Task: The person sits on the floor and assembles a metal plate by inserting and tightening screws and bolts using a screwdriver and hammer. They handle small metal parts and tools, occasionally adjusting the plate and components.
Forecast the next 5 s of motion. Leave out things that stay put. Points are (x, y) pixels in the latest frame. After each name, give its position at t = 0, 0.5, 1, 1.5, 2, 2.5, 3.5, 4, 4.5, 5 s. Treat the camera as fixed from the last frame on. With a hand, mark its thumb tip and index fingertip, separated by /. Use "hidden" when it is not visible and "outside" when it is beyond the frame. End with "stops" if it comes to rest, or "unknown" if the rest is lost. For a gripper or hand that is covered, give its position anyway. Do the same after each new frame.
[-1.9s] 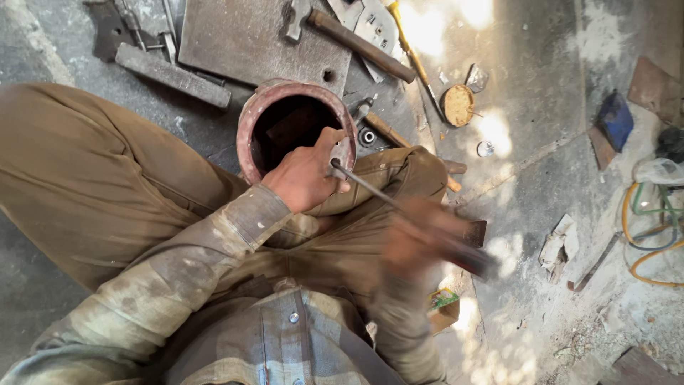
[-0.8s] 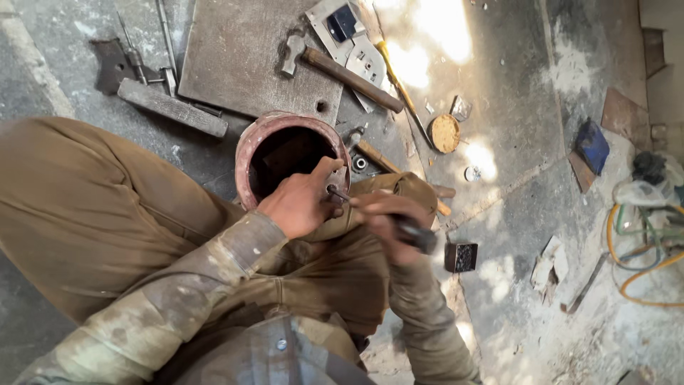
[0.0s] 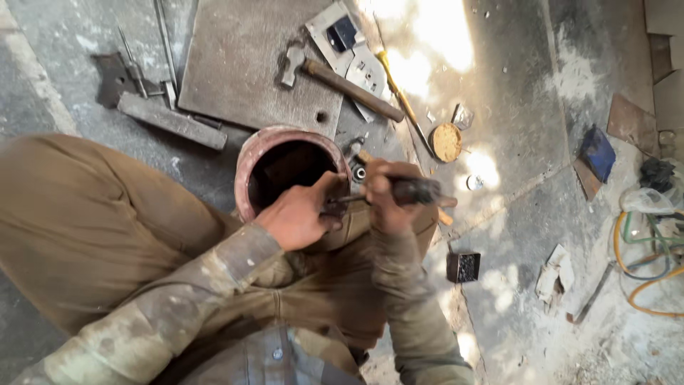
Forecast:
long screwdriver with dark red handle: (383, 195) (447, 192) (442, 230) (419, 267) (425, 228) (424, 223) (393, 242) (389, 227) (486, 333) (364, 247)
small rectangular metal plate with holes: (335, 201) (333, 192) (333, 185) (332, 186) (333, 189) (334, 189) (333, 196) (332, 196) (324, 191) (302, 280)
left hand: (337, 212)/(344, 168) (334, 210)/(339, 170) (335, 212)/(339, 169) (335, 212)/(341, 166) (334, 216)/(343, 170) (333, 213)/(340, 167) (333, 211)/(341, 164) (334, 212)/(341, 165) (329, 223)/(334, 164) (303, 284)/(309, 260)
right hand: (404, 176)/(407, 168) (481, 174)/(484, 166) (369, 226)/(375, 221) (405, 267)/(413, 260) (419, 227)/(434, 229) (412, 215)/(433, 212) (394, 234)/(409, 241) (396, 229)/(400, 222) (461, 308)/(490, 280) (357, 230)/(374, 210)

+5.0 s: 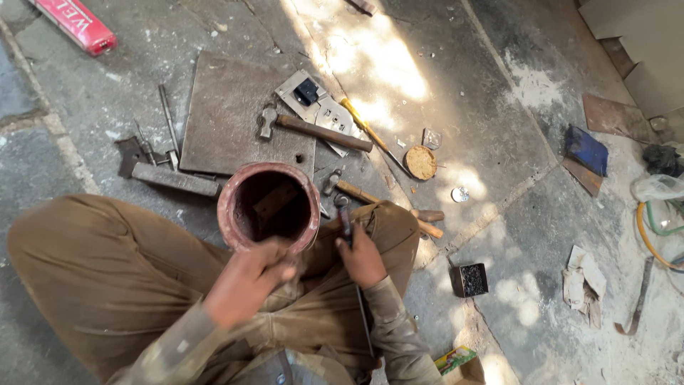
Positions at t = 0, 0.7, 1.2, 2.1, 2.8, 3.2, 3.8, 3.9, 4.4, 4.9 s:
long screwdriver with dark red handle: (352, 255) (329, 272) stops
small rectangular metal plate with holes: (289, 272) hidden hidden (307, 282) (359, 278) (382, 276) (386, 276) (386, 273) (385, 277) (391, 286)
silver lock plate with black lock box: (320, 112) (320, 112) (313, 121) (396, 239) (409, 252) stops
left hand: (289, 274)/(293, 256) (270, 278)/(271, 276) (260, 268)/(263, 267) (314, 272)/(320, 253) (386, 288)/(388, 252) (382, 263)/(380, 254) (388, 273)/(391, 250) (386, 288)/(392, 252) (379, 299)/(391, 258) (291, 226)/(291, 215)
right hand: (340, 237)/(351, 219) (351, 138)/(355, 134) (314, 89)/(318, 91) (421, 208)/(409, 207) (428, 276)/(429, 261) (395, 283)/(398, 268) (390, 290)/(397, 276) (390, 293)/(397, 277) (399, 288)/(401, 277) (453, 283)/(452, 275)

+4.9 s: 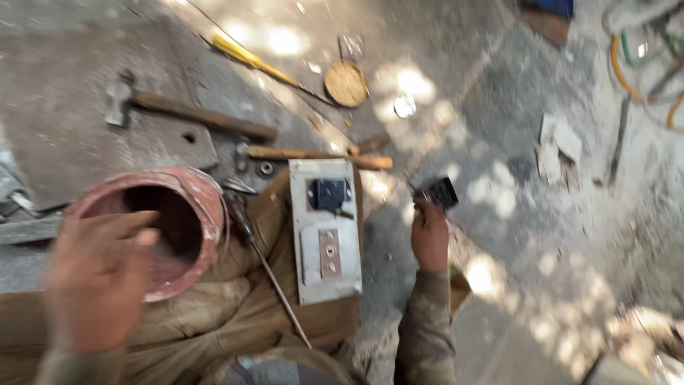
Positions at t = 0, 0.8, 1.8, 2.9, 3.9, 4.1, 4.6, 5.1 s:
small rectangular metal plate with holes: (329, 252) (329, 252) (328, 241) (327, 236) (331, 235) (330, 235) (330, 239) (330, 242)
left hand: (150, 242)/(143, 227) (298, 259)/(302, 246) (326, 225)/(328, 214) (321, 224)/(334, 215) (333, 229)/(330, 211) (327, 221)/(334, 209) (335, 234)/(325, 209) (335, 233)/(326, 215)
right hand: (414, 212)/(412, 203) (382, 250)/(385, 247) (340, 226)/(347, 217) (343, 255)/(345, 245) (328, 253)/(338, 248) (329, 261)/(339, 244) (354, 265)/(344, 257) (351, 264)/(343, 254)

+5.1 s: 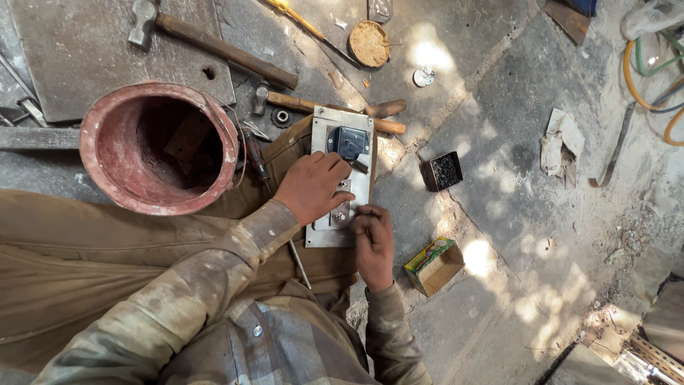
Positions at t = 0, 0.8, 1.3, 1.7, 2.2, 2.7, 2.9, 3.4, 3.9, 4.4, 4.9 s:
small rectangular metal plate with holes: (341, 205) (344, 209) (343, 205) (342, 207) (342, 210) (341, 207) (342, 205) (345, 209) (346, 223) hidden hidden
silver lock plate with black lock box: (340, 176) (340, 176) (340, 176) (340, 176) (340, 176) (340, 176) (340, 176) (341, 184) (345, 204) (349, 220) (364, 213)
small silver screw: (344, 184) hidden hidden hidden hidden hidden hidden (348, 195) (353, 217) (357, 236) hidden
left hand: (348, 196)/(341, 177) (346, 196)/(343, 183) (338, 195)/(345, 182) (340, 199)/(346, 180) (349, 200)/(345, 180) (338, 193)/(344, 188) (332, 189)/(345, 183) (341, 152)/(330, 152) (348, 192)/(332, 196) (356, 222)/(345, 215) (357, 229)/(344, 224)
right hand: (359, 230)/(353, 218) (340, 236)/(350, 219) (361, 244)/(353, 230) (360, 242)/(353, 229) (360, 241)/(353, 229) (345, 231)/(348, 217) (342, 223)/(346, 217) (345, 227)/(347, 224) (350, 235)/(353, 236) (363, 236)/(367, 230) (364, 224)/(359, 228)

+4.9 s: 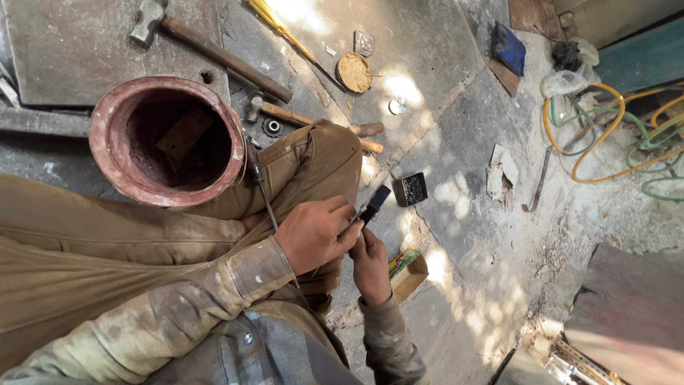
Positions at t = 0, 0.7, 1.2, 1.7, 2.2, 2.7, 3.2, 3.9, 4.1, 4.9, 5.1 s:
small rectangular metal plate with holes: hidden hidden hidden hidden hidden hidden hidden (330, 243) (325, 234) (327, 238) (316, 231)
silver lock plate with black lock box: (360, 216) (354, 217) (348, 215) (347, 214) (349, 214) (359, 221) (354, 217) (330, 211) (320, 205) (317, 211) (305, 207)
small silver screw: hidden hidden hidden hidden hidden hidden hidden hidden (328, 221) (316, 219) (313, 218)
left hand: (358, 228)/(346, 225) (356, 226)/(343, 221) (351, 220)/(338, 217) (349, 212)/(337, 209) (351, 217)/(339, 215) (359, 230)/(348, 225) (355, 223)/(343, 218) (337, 190)/(334, 171) (313, 167)/(316, 160) (314, 176)/(314, 164) (291, 159)/(294, 159)
right hand: (353, 231)/(348, 235) (352, 232)/(353, 231) (347, 232)/(352, 232) (345, 244)/(348, 240) (338, 246)/(340, 246) (346, 247)/(341, 251) (351, 235)/(354, 226) (344, 230)/(346, 229) (351, 210)/(354, 197) (335, 195)/(341, 195) (331, 187)/(330, 188)

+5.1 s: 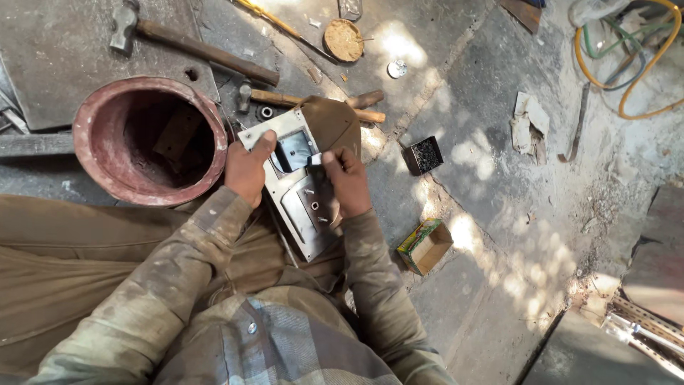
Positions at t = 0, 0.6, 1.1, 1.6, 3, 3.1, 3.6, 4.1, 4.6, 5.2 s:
small rectangular metal plate with holes: (314, 205) (310, 201) (324, 198) (326, 202) (322, 193) (323, 194) (316, 191) hidden hidden hidden
silver lock plate with black lock box: (298, 182) (294, 184) (319, 193) (307, 170) (315, 187) (316, 188) (301, 159) (296, 174) (140, 283) outside
small silver screw: (310, 192) (305, 184) (318, 177) hidden (313, 170) (314, 171) (316, 180) hidden hidden hidden
small silver screw: (323, 219) (319, 214) (330, 208) hidden (330, 206) (332, 208) (324, 205) hidden hidden hidden
left hand: (274, 134)/(281, 134) (265, 125)/(264, 132) (289, 127)/(295, 133) (304, 131)/(304, 118) (274, 120)/(285, 122) (274, 117)/(285, 120) (289, 117)/(287, 100) (283, 151)/(280, 109) outside unknown
right hand: (325, 159)/(325, 159) (325, 160)/(322, 149) (342, 163)/(340, 143) (329, 162)/(339, 137) (344, 163)/(332, 150) (344, 162)/(333, 149) (327, 165)/(329, 147) (282, 230)/(332, 163) (185, 248)/(146, 174) outside

